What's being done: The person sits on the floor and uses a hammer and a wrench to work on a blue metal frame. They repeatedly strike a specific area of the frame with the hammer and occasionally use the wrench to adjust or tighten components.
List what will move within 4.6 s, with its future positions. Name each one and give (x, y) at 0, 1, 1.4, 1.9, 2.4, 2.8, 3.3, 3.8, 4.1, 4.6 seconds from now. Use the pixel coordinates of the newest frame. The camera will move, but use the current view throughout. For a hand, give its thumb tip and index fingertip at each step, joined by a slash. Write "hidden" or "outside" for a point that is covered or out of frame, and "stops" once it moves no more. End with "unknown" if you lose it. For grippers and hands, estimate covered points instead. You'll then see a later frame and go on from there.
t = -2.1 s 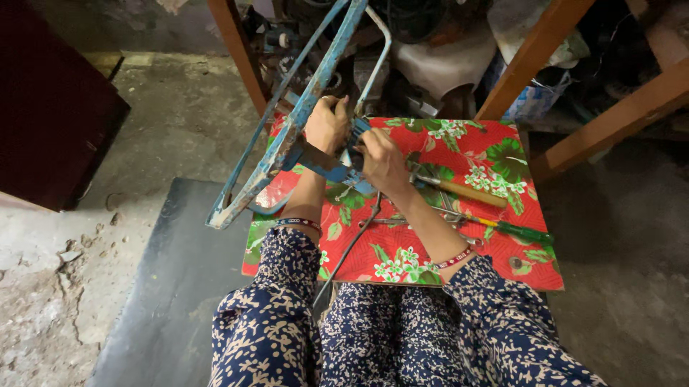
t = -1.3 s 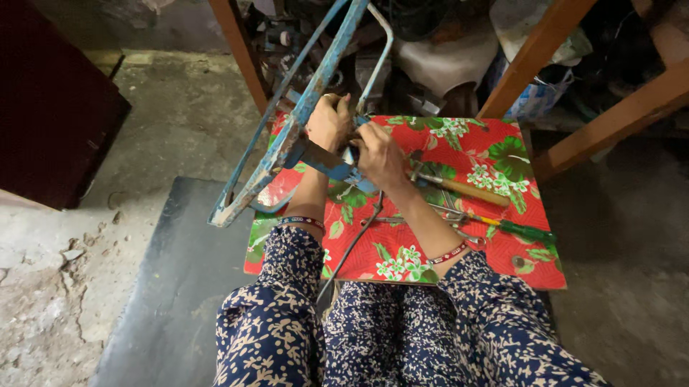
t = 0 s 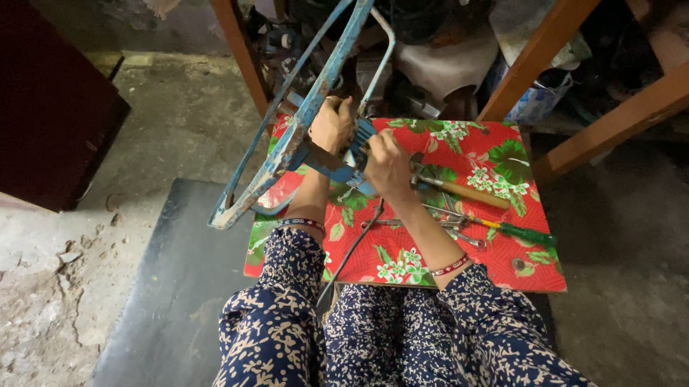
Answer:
small brown sandpaper piece: hidden hidden hidden (397, 157) (375, 146) (363, 135) (371, 145) hidden hidden hidden
right hand: (374, 147)/(372, 146) (371, 151)/(371, 148) (371, 154)/(371, 151) (396, 159)/(399, 140) (376, 154)/(377, 137) (364, 135)/(365, 131) (373, 145)/(372, 140) (378, 145)/(376, 139) (364, 136)/(367, 132) (365, 134)/(366, 130)

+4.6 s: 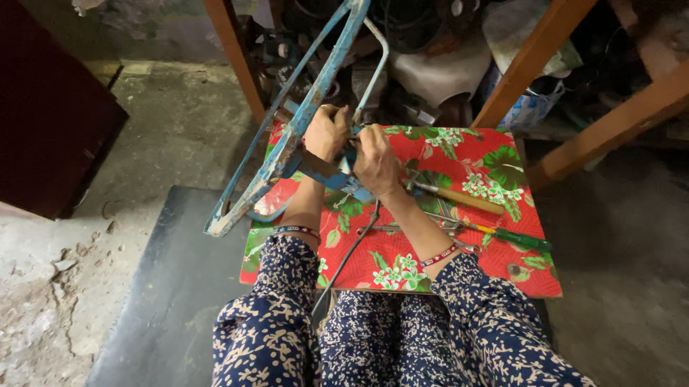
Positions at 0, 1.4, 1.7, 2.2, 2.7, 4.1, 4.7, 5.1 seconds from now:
long silver ring wrench: (392, 228) (392, 228) (392, 228) (392, 228) (392, 228) (409, 197) (387, 205) (387, 203)
small brown sandpaper piece: hidden hidden hidden hidden (421, 177) (451, 176) stops
right hand: (362, 142)/(362, 138) (371, 145)/(372, 141) (375, 152)/(373, 144) (370, 148)/(369, 145) (425, 168)/(429, 166) (380, 183)/(381, 175) (371, 185)/(378, 189) (368, 184)/(376, 192)

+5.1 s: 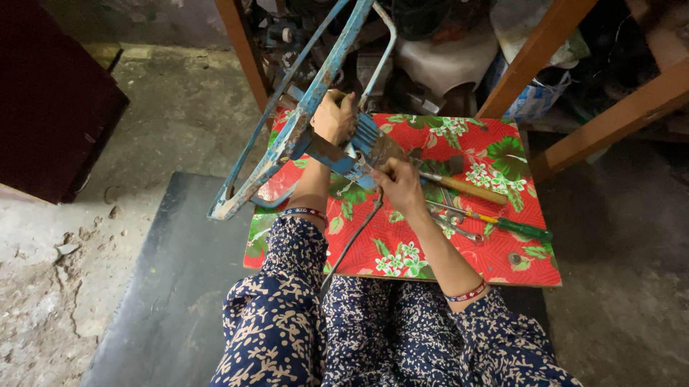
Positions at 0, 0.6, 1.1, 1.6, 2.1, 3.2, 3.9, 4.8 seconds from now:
long silver ring wrench: (396, 186) (414, 173) (411, 173) (410, 172) (413, 103) (397, 186) (380, 192) (409, 180)
right hand: (372, 171)/(380, 179) (377, 162)/(388, 167) (367, 177)/(387, 168) (381, 181)/(391, 172) (376, 137)/(380, 135) (394, 182)/(399, 188) (381, 184)/(384, 196) (395, 170)/(400, 178)

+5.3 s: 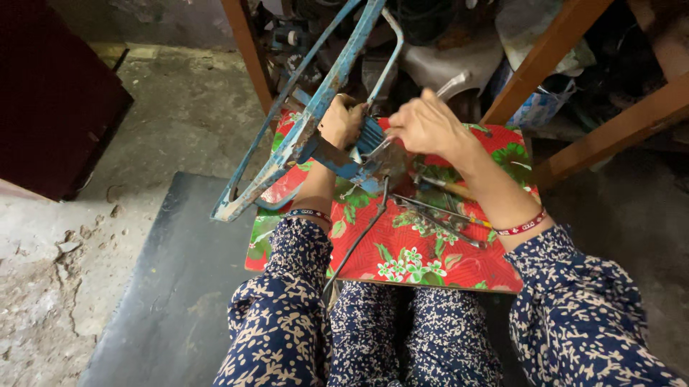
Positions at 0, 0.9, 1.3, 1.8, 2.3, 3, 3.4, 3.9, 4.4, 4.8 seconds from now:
long silver ring wrench: (415, 118) (389, 190) (384, 188) (419, 155) (427, 122) (421, 166) (424, 126) (395, 99) (410, 174) (392, 187)
right hand: (390, 134)/(398, 132) (390, 185)/(392, 186) (385, 184)/(385, 192) (402, 159)/(404, 161) (393, 149)/(399, 145) (399, 164)/(399, 161) (395, 144)/(398, 141) (383, 138)/(387, 140) (404, 170)/(408, 169) (388, 181)/(392, 184)

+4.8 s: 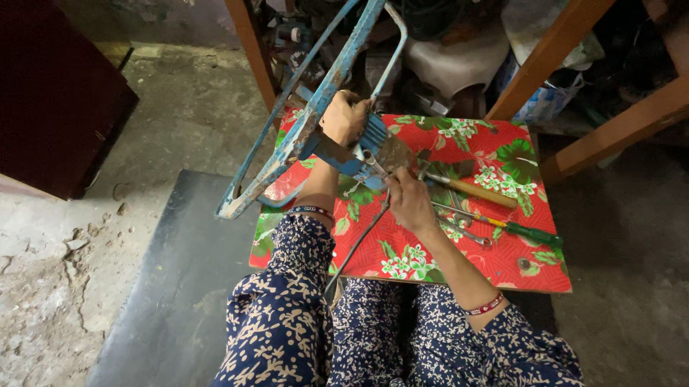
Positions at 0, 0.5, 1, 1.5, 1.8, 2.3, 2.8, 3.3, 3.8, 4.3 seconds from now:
long silver ring wrench: (394, 185) (388, 189) (393, 187) (416, 103) (429, 128) (423, 119) (414, 105) (384, 188) (403, 196) (429, 143)
right hand: (390, 179)/(394, 182) (385, 181)/(387, 187) (385, 175)/(387, 183) (387, 137)/(390, 135) (398, 140)/(403, 137) (392, 142)/(394, 137) (386, 137)/(394, 131) (377, 182)/(382, 196) (386, 188)/(383, 191) (390, 153)/(396, 151)

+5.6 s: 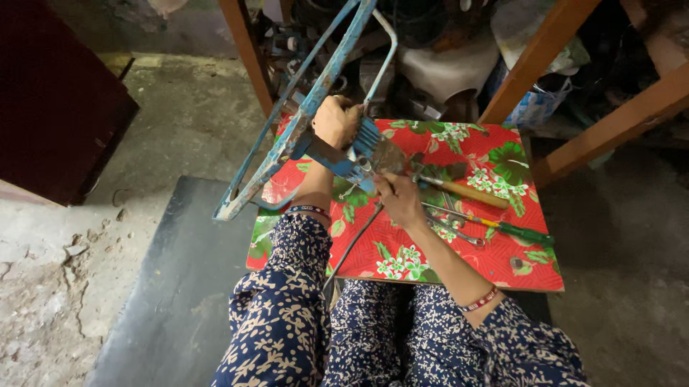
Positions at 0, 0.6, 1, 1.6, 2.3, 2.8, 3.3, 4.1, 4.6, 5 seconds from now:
long silver ring wrench: (388, 191) (420, 158) (422, 124) (398, 105) (393, 191) (424, 159) (414, 114) (399, 203) (406, 173) (418, 173)
right hand: (376, 178)/(379, 195) (383, 163)/(379, 159) (377, 153)/(376, 147) (372, 143)/(367, 139) (372, 172)/(374, 181) (381, 163)/(384, 159) (373, 150)/(372, 135) (371, 184)/(383, 191) (378, 161)/(380, 171) (376, 162)/(379, 161)

